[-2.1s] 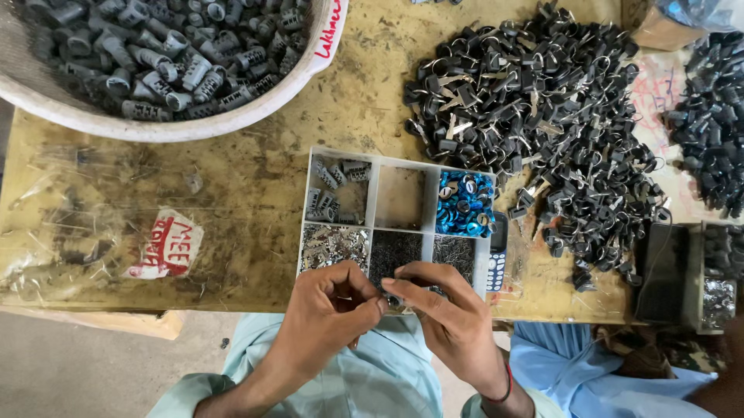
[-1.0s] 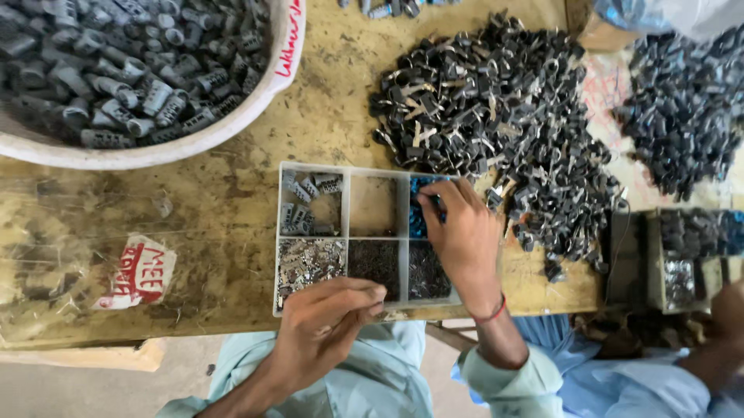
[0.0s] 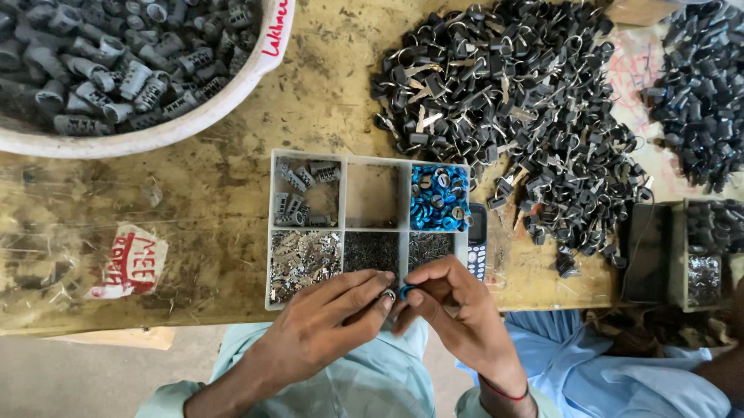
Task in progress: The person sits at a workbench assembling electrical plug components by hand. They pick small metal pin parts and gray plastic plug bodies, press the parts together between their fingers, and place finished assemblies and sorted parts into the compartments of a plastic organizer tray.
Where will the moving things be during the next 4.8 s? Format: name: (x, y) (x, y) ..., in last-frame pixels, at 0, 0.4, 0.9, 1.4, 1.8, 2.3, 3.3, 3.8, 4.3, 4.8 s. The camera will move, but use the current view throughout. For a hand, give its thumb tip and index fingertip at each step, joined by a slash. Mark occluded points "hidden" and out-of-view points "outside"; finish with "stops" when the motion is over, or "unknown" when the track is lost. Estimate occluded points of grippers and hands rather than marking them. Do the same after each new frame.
gray slotted cylinder body: (385, 297) (373, 309) (373, 301) (381, 292) (375, 312) (369, 303) (513, 231) stops
blue metal cap: (405, 293) (395, 297) (382, 302) (390, 293) (384, 312) (377, 303) (507, 238) stops
black-headed keys on a ring: (501, 192) (501, 192) (501, 192) (510, 219) (540, 249) (394, 308) (502, 252) stops
small silver metal plate: hidden hidden hidden hidden hidden hidden hidden hidden (319, 274) (355, 275)
left hand: (371, 322)/(381, 305) (363, 332)/(366, 309) (389, 313)/(394, 291) (395, 302)/(398, 277) (381, 318)/(384, 293) (362, 315)/(369, 289) (319, 288)/(320, 267) (313, 285)/(304, 281) (307, 283)/(310, 268) (344, 285)/(350, 269)
right hand: (415, 299)/(414, 285) (392, 307)/(396, 292) (512, 251)/(504, 230) (510, 224)/(530, 217) (532, 247)/(533, 239) (402, 312)/(395, 278) (511, 266)/(516, 233) (355, 286)/(357, 274) (388, 272)/(389, 265) (386, 278)/(381, 278)

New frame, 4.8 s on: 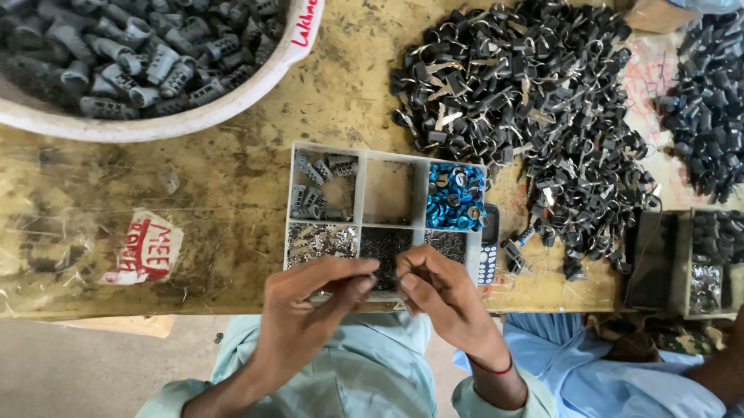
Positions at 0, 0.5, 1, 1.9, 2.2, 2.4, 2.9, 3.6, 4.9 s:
small silver metal plate: (375, 274) (399, 281) (405, 277) (395, 292) (393, 292) (384, 288) (395, 304) (399, 308) (394, 302)
left hand: (364, 284)/(371, 268) (389, 288)/(392, 272) (395, 283)/(399, 266) (383, 295)/(386, 283) (380, 293)/(387, 285) (373, 288)/(379, 280) (380, 302)/(386, 296) (388, 309)/(399, 294) (385, 311)/(387, 299)
right hand: (405, 278)/(399, 278) (419, 282)/(402, 289) (420, 278)/(405, 286) (408, 291)/(407, 284) (451, 278)/(440, 286) (481, 295)/(479, 296) (401, 312)/(401, 297) (407, 313)/(402, 305) (402, 310)/(411, 292)

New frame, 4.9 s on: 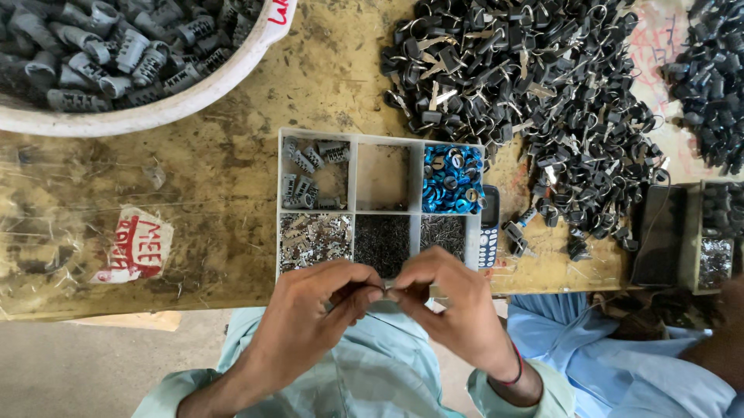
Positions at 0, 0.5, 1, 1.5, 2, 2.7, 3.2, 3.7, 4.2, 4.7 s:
small silver metal plate: (386, 288) (386, 281) (403, 284) (396, 292) (392, 293) (393, 291) (384, 294) (382, 304) (401, 302) (406, 296)
left hand: (377, 297)/(379, 285) (377, 285)/(380, 286) (393, 285)/(399, 282) (387, 295)/(387, 283) (383, 296)/(386, 285) (381, 297)/(383, 281) (381, 297)/(384, 299) (378, 307)/(380, 313) (377, 310)/(380, 312) (340, 292)/(342, 266)
right hand: (395, 295)/(404, 277) (447, 257)/(449, 249) (411, 293)/(419, 287) (405, 297)/(411, 288) (402, 299)/(407, 290) (401, 296)/(410, 288) (395, 303)/(393, 288) (393, 308)/(391, 295) (413, 302)/(413, 292) (417, 299)/(419, 286)

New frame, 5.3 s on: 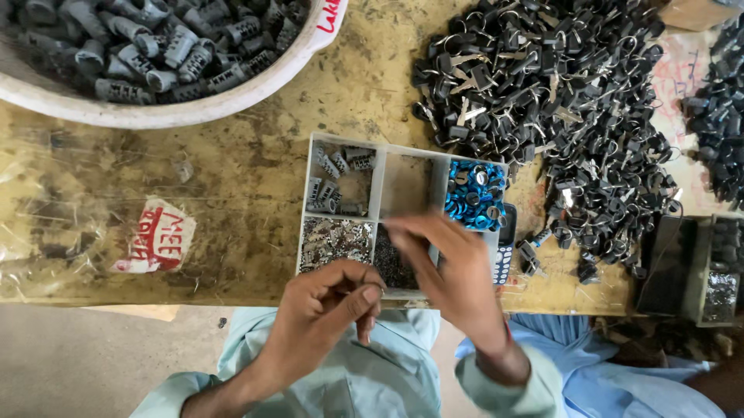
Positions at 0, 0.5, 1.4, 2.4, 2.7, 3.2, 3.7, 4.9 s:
blue metal cap: (535, 244) (535, 244) (535, 244) (535, 244) (535, 244) (535, 244) (535, 244) (537, 282)
black-headed keys on a ring: (528, 257) (528, 257) (528, 257) (528, 257) (528, 257) (528, 257) (528, 257) (556, 293)
small silver metal plate: (379, 289) (274, 283) (397, 295) hidden hidden hidden hidden hidden
gray slotted cylinder body: hidden (277, 157) (406, 294) (406, 298) (407, 318) (404, 297) (412, 303) (418, 321)
blue metal cap: hidden hidden hidden hidden (478, 208) (418, 302) (426, 299) (427, 324)
left hand: (373, 295)/(380, 295) (259, 286)/(273, 281) (391, 297)/(385, 300) (393, 308)/(396, 291) (395, 324)/(400, 316) (386, 325)/(403, 308) (394, 329)/(401, 317) (421, 329)/(428, 306)
right hand: (408, 245)/(402, 232) (294, 180)/(284, 169) (416, 295)/(404, 273) (401, 327)/(398, 277) (479, 212)/(483, 203) (423, 318)/(422, 295) (430, 302)/(431, 290) (561, 300)/(571, 298)

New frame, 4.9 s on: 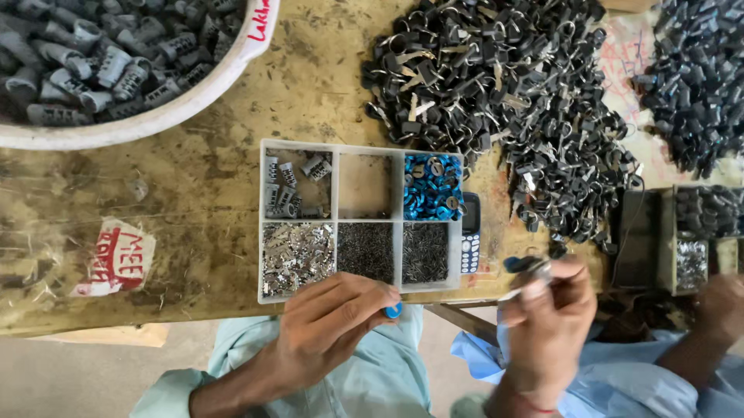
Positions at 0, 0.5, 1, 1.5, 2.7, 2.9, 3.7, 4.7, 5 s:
blue metal cap: (513, 265) (367, 244) hidden hidden hidden hidden hidden hidden hidden
black-headed keys on a ring: (532, 274) (384, 280) hidden hidden hidden hidden hidden hidden hidden
gray slotted cylinder body: (384, 308) (369, 296) hidden hidden hidden hidden hidden hidden hidden
blue metal cap: (393, 310) (379, 294) hidden hidden hidden hidden hidden hidden hidden
small silver metal plate: hidden hidden hidden hidden (374, 280) (375, 283) (343, 274) (372, 273) (372, 274)
left hand: (390, 316)/(390, 291) (380, 312)/(376, 290) (324, 304)/(322, 293) (307, 287)/(302, 278) (365, 286)/(370, 269) (364, 288)/(369, 270) (336, 275)/(339, 266) (357, 288)/(365, 269) (362, 286)/(366, 271)
right hand: (528, 277)/(538, 274) (369, 335)/(402, 286) (394, 253)/(396, 208) (370, 280)/(372, 269) (385, 274)/(371, 280) (386, 276)/(369, 283) (370, 280)/(374, 268) (379, 272)/(378, 269) (382, 274)/(379, 269)

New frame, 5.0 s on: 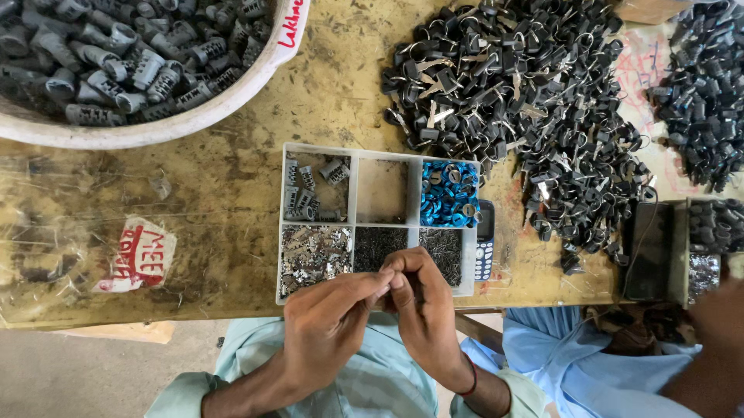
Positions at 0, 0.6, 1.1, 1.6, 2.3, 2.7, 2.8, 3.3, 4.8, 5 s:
small silver metal plate: (388, 275) (384, 307) (387, 295) (394, 292) (369, 292) (366, 287) (350, 274) (383, 299) hidden hidden
gray slotted cylinder body: (338, 174) (338, 174) (338, 174) (338, 174) (338, 174) (340, 183) (351, 207) (393, 297) (392, 286) (394, 289)
left hand: (377, 287)/(383, 272) (381, 309)/(382, 310) (378, 297)/(380, 291) (383, 294)/(391, 292) (361, 294)/(365, 294) (357, 287)/(361, 287) (342, 278)/(351, 277) (377, 301)/(371, 305) (371, 306)/(387, 293) (374, 313)/(390, 296)
right hand: (396, 275)/(393, 271) (413, 293)/(411, 283) (459, 262)/(463, 254) (405, 302)/(413, 294) (384, 237)/(382, 222) (342, 198)/(341, 176) (373, 247)/(354, 228) (407, 292)/(393, 276) (422, 295)/(415, 262) (425, 297)/(412, 272)

